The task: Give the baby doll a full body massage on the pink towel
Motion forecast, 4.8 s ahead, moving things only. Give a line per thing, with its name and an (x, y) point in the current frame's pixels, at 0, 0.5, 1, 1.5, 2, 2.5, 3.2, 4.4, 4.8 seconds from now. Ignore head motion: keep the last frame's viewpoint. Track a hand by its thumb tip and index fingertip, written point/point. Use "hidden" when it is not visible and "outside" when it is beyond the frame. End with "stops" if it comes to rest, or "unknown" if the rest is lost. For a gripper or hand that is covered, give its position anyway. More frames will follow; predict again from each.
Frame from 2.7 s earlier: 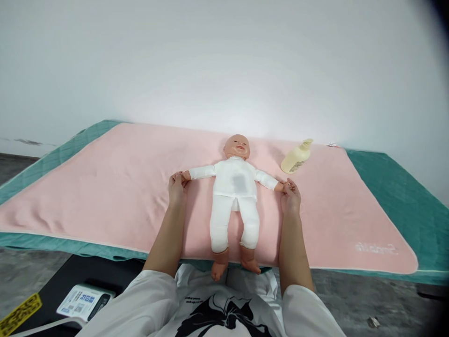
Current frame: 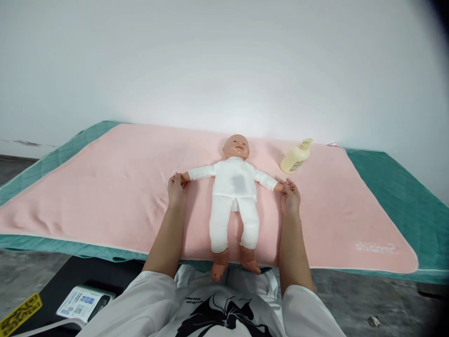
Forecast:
left hand: (177, 173)/(180, 175) (178, 173)/(180, 175) (175, 174)/(180, 175) (176, 175)/(180, 175) (178, 174)/(180, 175) (175, 174)/(179, 176) (174, 174)/(180, 175) (175, 173)/(170, 172) (177, 185)/(162, 177)
right hand: (285, 183)/(287, 180) (288, 182)/(287, 181) (288, 183)/(288, 181) (285, 183)/(289, 181) (287, 182)/(288, 181) (288, 182)/(288, 181) (287, 182)/(288, 181) (291, 185)/(296, 183) unknown

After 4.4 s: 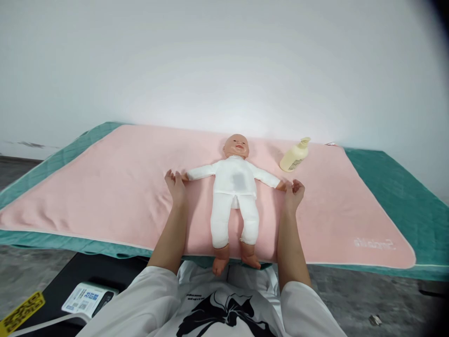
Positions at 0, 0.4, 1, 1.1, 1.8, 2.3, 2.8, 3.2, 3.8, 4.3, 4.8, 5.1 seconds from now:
left hand: (177, 172)/(172, 171) (179, 182)/(165, 174) (203, 250)/(197, 236) (211, 259)/(200, 238) (227, 269)/(210, 246) (209, 266)/(202, 250) (214, 243)/(207, 226) (223, 217)/(219, 201) (225, 206)/(217, 188) (212, 238)/(204, 221) (206, 262)/(200, 249) (208, 260)/(203, 251)

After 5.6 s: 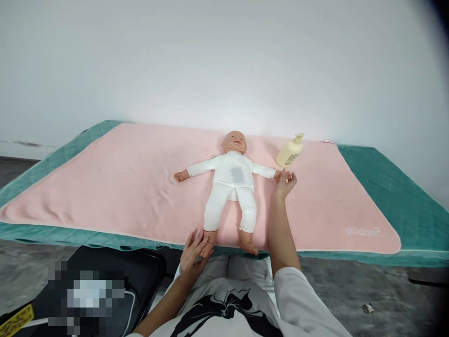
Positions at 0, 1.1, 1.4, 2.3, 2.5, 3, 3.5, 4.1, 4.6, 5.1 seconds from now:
left hand: (209, 248)/(207, 240) (225, 197)/(221, 182) (225, 195)/(222, 180) (213, 241)/(205, 223) (211, 246)/(204, 229) (207, 246)/(203, 229) (201, 235)/(194, 222) (221, 202)/(212, 186) (225, 196)/(218, 180) (209, 214)/(203, 195)
right hand: (285, 171)/(292, 173) (247, 184)/(245, 179) (246, 184)/(244, 180) (286, 174)/(290, 171) (287, 175)/(288, 172) (284, 175)/(287, 172) (279, 172)/(284, 167) (250, 183)/(250, 178) (246, 184)/(244, 179) (270, 173)/(279, 168)

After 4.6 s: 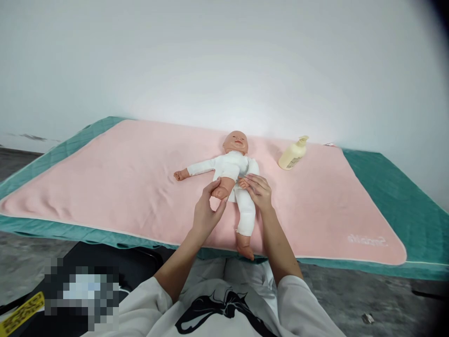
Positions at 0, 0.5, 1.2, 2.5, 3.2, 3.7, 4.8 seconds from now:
left hand: (224, 198)/(218, 181) (207, 216)/(202, 196) (208, 250)/(204, 238) (219, 218)/(216, 202) (224, 208)/(222, 189) (215, 247)/(207, 223) (209, 256)/(198, 238)
right hand: (247, 186)/(244, 181) (272, 176)/(281, 171) (289, 178)/(291, 179) (256, 186)/(258, 180) (248, 188)/(244, 184) (263, 182)/(268, 174) (288, 179)/(291, 178)

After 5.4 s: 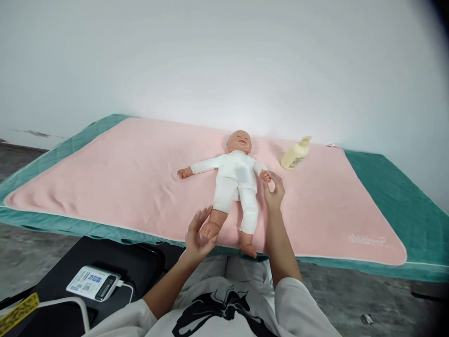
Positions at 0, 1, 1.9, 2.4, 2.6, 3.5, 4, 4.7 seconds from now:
left hand: (214, 236)/(199, 212) (226, 210)/(217, 190) (221, 254)/(220, 244) (219, 251)/(217, 242) (216, 247)/(216, 237) (230, 207)/(227, 192) (222, 232)/(215, 210) (215, 254)/(213, 239)
right hand: (266, 181)/(269, 174) (259, 182)/(258, 175) (282, 179)/(291, 178) (285, 177)/(291, 178) (289, 177)/(292, 176) (250, 188)/(250, 181) (272, 179)/(278, 173) (288, 178)/(295, 179)

